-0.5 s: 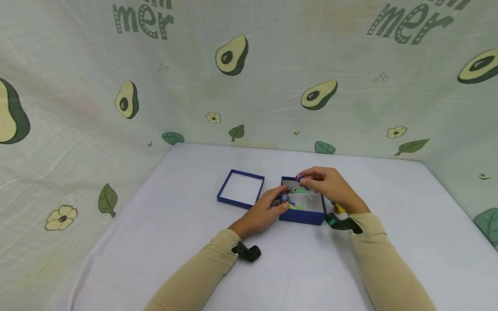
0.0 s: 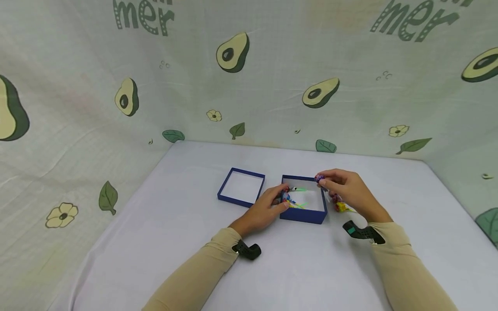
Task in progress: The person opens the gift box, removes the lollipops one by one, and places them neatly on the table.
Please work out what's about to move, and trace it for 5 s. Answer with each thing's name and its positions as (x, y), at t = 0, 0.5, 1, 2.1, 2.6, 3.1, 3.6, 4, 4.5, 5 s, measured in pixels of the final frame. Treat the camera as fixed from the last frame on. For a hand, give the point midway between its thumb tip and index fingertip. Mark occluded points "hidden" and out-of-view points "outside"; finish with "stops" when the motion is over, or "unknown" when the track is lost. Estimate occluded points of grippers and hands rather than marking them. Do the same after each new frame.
purple lollipop: (320, 179) (335, 191) (338, 195) (344, 207) (346, 210) (346, 213) stops
right hand: (322, 180) (335, 189) (341, 195) (348, 209) (350, 213) (350, 217) stops

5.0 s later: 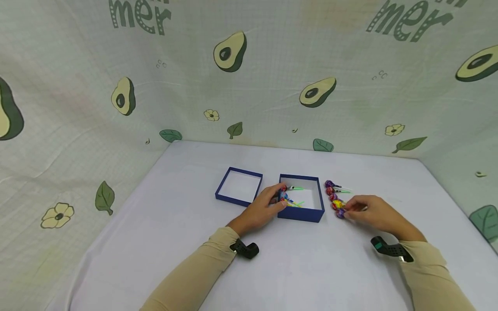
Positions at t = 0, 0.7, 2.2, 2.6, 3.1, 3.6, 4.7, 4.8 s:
right hand: (349, 215) (357, 216) (325, 185) (312, 182) (302, 180) (296, 183) (290, 195) (290, 196)

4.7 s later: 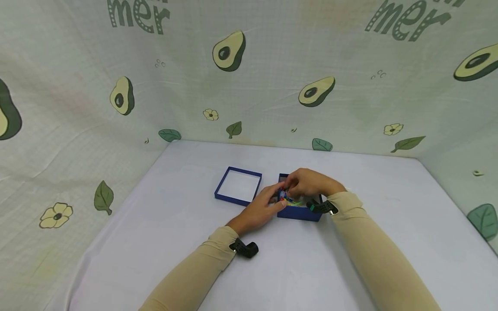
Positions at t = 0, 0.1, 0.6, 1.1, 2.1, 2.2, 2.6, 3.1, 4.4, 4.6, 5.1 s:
light blue and red lollipop: (282, 194) (282, 194) (283, 194) (283, 195) (285, 192) (286, 190) (288, 184) (292, 178) (300, 177) (303, 179) (314, 183)
right hand: (289, 195) (289, 195) (289, 198) (289, 199) (290, 194) (290, 193) (290, 187) (295, 180) (303, 177) (306, 179) (318, 184)

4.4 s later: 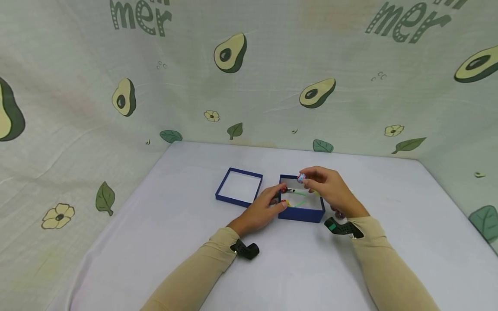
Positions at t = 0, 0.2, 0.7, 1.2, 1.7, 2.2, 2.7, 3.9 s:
light blue and red lollipop: (301, 178) (303, 180) (315, 184) (325, 188) (334, 190) (340, 199) (342, 206) (347, 220)
right hand: (304, 178) (307, 180) (319, 185) (329, 190) (339, 190) (345, 200) (348, 206) (354, 221)

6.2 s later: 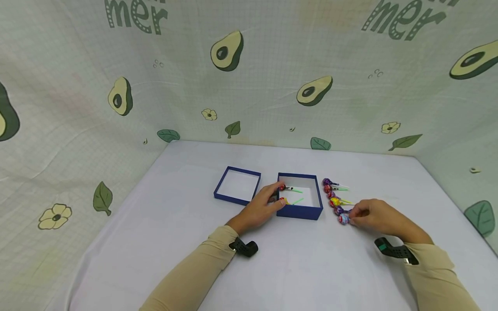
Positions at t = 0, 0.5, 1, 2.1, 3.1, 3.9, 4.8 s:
right hand: (354, 225) (356, 218) (356, 206) (336, 192) (302, 182) (290, 197) (289, 202)

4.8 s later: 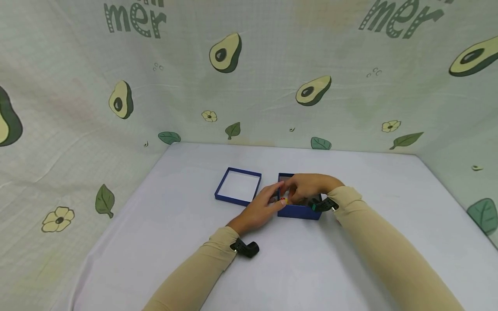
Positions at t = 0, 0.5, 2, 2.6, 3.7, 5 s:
yellow and red lollipop with green stick: (287, 201) (287, 201) (286, 197) (288, 191) (292, 180) (299, 177)
right hand: (289, 202) (290, 204) (290, 202) (292, 196) (294, 184) (299, 177)

